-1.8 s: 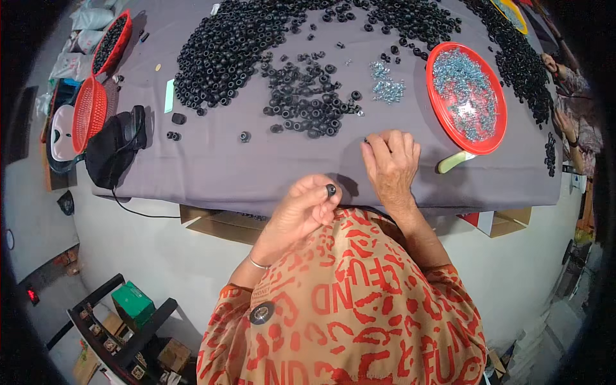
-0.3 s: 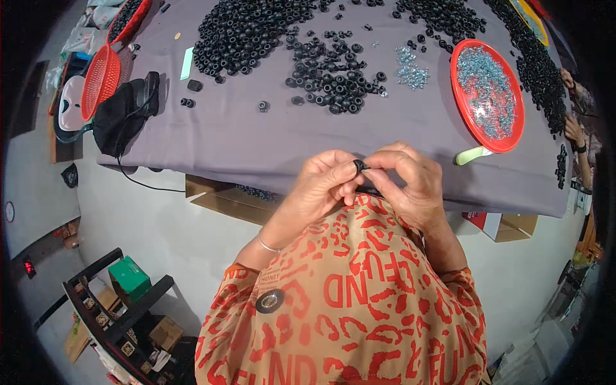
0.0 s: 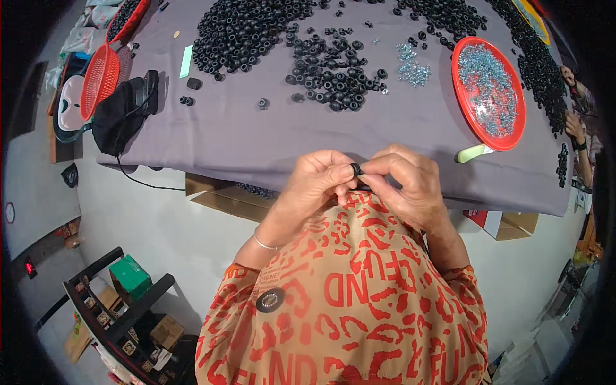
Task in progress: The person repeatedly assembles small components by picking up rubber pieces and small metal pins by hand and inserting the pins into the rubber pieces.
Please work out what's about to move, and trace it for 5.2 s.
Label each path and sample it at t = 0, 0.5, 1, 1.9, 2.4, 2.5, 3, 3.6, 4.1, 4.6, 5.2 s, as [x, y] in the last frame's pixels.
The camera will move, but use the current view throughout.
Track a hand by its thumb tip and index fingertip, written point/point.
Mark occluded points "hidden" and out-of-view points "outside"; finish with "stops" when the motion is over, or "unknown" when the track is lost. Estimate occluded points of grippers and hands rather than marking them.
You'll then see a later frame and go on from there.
black rubber barrel piece: [355, 169] [354, 180] [355, 200] [262, 105] stops
black rubber barrel piece: [297, 97] [297, 97] [297, 97] [297, 97] [299, 97] [302, 101] [321, 124] [350, 144] [350, 141] [345, 139] [352, 147]
small silver metal pin: [385, 91] [385, 91] [385, 91] [385, 91] [390, 92] [390, 96] [392, 113] [389, 119] [388, 124] [376, 137] [370, 149]
left hand: [347, 162]/[352, 170] [348, 174]/[349, 181] [347, 197]/[357, 197] [261, 115]/[253, 116] [296, 108]/[290, 95] [300, 107]/[297, 93] [311, 125]/[320, 115] [343, 147]/[349, 136] [344, 142]/[348, 135] [336, 139]/[343, 131] [340, 143]/[347, 139]
right hand: [369, 173]/[372, 167] [368, 186]/[364, 172] [356, 211]/[359, 194] [376, 128]/[378, 116] [393, 99]/[394, 93] [396, 103]/[395, 97] [394, 120]/[396, 113] [390, 125]/[393, 119] [390, 128]/[392, 123] [381, 142]/[383, 134] [374, 154]/[378, 147]

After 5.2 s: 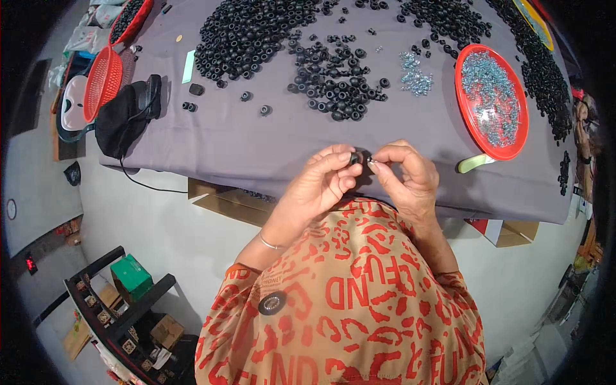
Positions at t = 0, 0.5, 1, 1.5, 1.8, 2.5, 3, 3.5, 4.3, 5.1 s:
black rubber barrel piece: [353, 158] [360, 161] [365, 180] [361, 192] [348, 156] [350, 158] [349, 152] [360, 164] [361, 167] [363, 209]
small black plug: [383, 97] [383, 97] [383, 97] [383, 97] [383, 98] [386, 117] [386, 136] [377, 162] [369, 171] hidden
left hand: [341, 154]/[348, 150] [348, 158]/[355, 152] [354, 174]/[360, 168] [352, 186]/[361, 188] [340, 154]/[347, 160] [343, 155]/[352, 161] [341, 148]/[352, 150] [348, 159]/[362, 162] [348, 164]/[360, 171] [359, 209]/[366, 209]
right hand: [375, 165]/[379, 158] [369, 168]/[373, 162] [366, 185]/[368, 175] [367, 193]/[368, 180] [389, 108]/[387, 97] [391, 124]/[388, 113] [388, 143]/[389, 134] [380, 172]/[381, 157] [373, 173]/[377, 165] [366, 218]/[361, 202]

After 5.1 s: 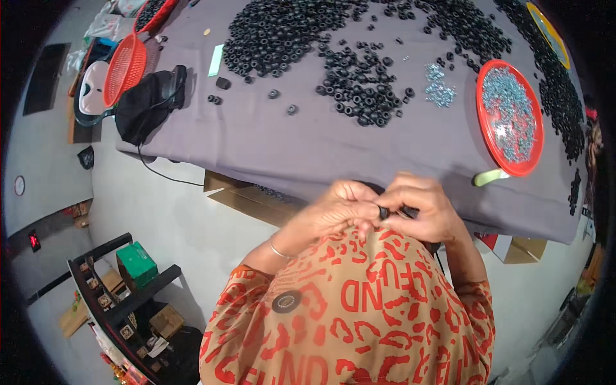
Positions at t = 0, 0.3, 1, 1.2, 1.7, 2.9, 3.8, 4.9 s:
black rubber barrel piece: [382, 213] [381, 228] [314, 135] [306, 122] stops
black rubber barrel piece: [409, 92] [409, 92] [409, 92] [405, 95] [416, 124] [391, 138] [382, 170] [379, 206]
small silver metal pin: hidden hidden hidden hidden [431, 103] [441, 130] [395, 178] hidden
left hand: [378, 212]/[384, 213] [377, 224]/[382, 227] [314, 142]/[306, 140] [305, 129]/[297, 124] [302, 136]/[296, 126] [387, 139]/[394, 130] [371, 168]/[380, 160] [376, 201]/[384, 196]
right hand: [384, 222]/[381, 206] [380, 234]/[386, 223] [424, 119]/[422, 111] [413, 110]/[407, 100] [433, 120]/[433, 109] [442, 131]/[445, 126] [398, 183]/[403, 177] [383, 211]/[387, 202]

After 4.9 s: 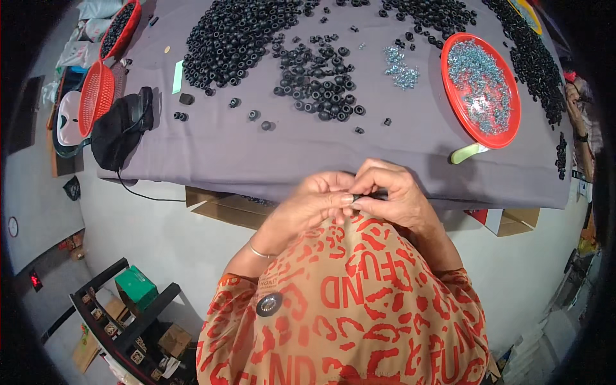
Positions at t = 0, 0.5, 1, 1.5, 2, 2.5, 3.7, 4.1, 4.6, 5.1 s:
black rubber barrel piece: [353, 198] [338, 173] [342, 163] [350, 168] [350, 170] [353, 170] [346, 178] [344, 186] [347, 195] [342, 218]
small black plug: [359, 130] [358, 130] [367, 151] [368, 166] [367, 171] [362, 173] [351, 179] [347, 188] [350, 196] hidden
left hand: [348, 194]/[357, 188] [330, 172]/[341, 171] [333, 161]/[342, 161] [339, 165]/[352, 169] [337, 166]/[351, 170] [340, 168]/[354, 170] [336, 175]/[345, 182] [334, 181]/[340, 189] [334, 186]/[343, 193] [337, 210]/[341, 215]
right hand: [357, 203]/[359, 193] [367, 135]/[361, 126] [370, 159]/[368, 146] [373, 173]/[373, 161] [371, 177]/[373, 165] [368, 176]/[371, 169] [358, 181]/[360, 175] [357, 190]/[357, 183] [350, 205]/[343, 187] [341, 223]/[346, 210]

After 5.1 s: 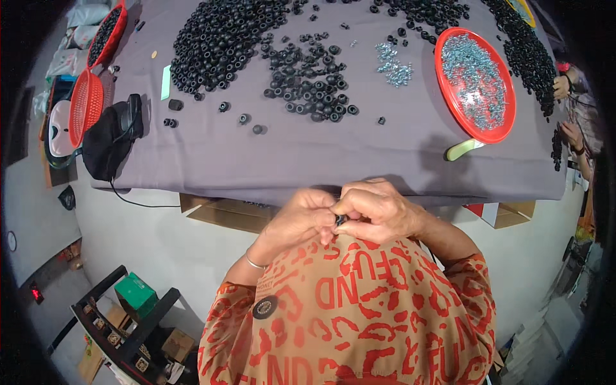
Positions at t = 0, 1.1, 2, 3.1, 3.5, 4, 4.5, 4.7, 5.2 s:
black rubber barrel piece: [340, 220] [344, 187] [340, 177] [350, 196] [348, 192] [352, 194] [346, 200] [345, 204] [342, 222]
small black plug: hidden [351, 187] [358, 181] [363, 195] [369, 192] [360, 196] [353, 202] [351, 205] hidden
left hand: [335, 212]/[339, 217] [332, 184]/[342, 188] [327, 173]/[344, 174] [339, 197]/[352, 198] [338, 193]/[351, 194] [343, 198]/[353, 196] [339, 201]/[343, 201] [338, 201]/[343, 204] [335, 214]/[340, 221]
right hand: [339, 226]/[344, 213] [349, 196]/[347, 180] [364, 184]/[361, 173] [373, 200]/[374, 194] [374, 197]/[374, 188] [363, 196]/[368, 191] [360, 207]/[361, 194] [355, 210]/[343, 195] [343, 228]/[342, 213]

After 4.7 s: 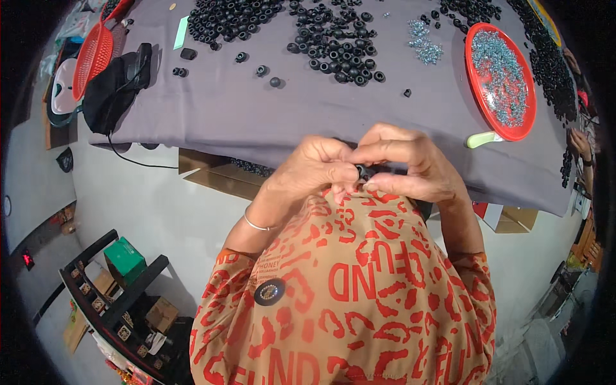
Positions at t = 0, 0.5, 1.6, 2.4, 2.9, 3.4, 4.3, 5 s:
black rubber barrel piece: [362, 172] [356, 193] [359, 180] [362, 134] [348, 111] [343, 112] [343, 121] [354, 139]
small silver metal pin: hidden hidden hidden hidden hidden [361, 100] [357, 118] hidden
small black plug: [370, 173] hidden hidden [382, 131] [388, 102] hidden hidden [391, 98]
left hand: [354, 168]/[359, 173] [350, 183]/[353, 192] [351, 172]/[363, 181] [348, 129]/[363, 132] [350, 118]/[346, 114] [344, 117]/[339, 109] [330, 119]/[344, 119] [343, 136]/[355, 136]
right hand: [372, 180]/[363, 161] [356, 199]/[358, 181] [360, 188]/[367, 175] [384, 139]/[386, 128] [395, 113]/[393, 98] [388, 115]/[388, 101] [364, 125]/[364, 114] [361, 148]/[360, 128]

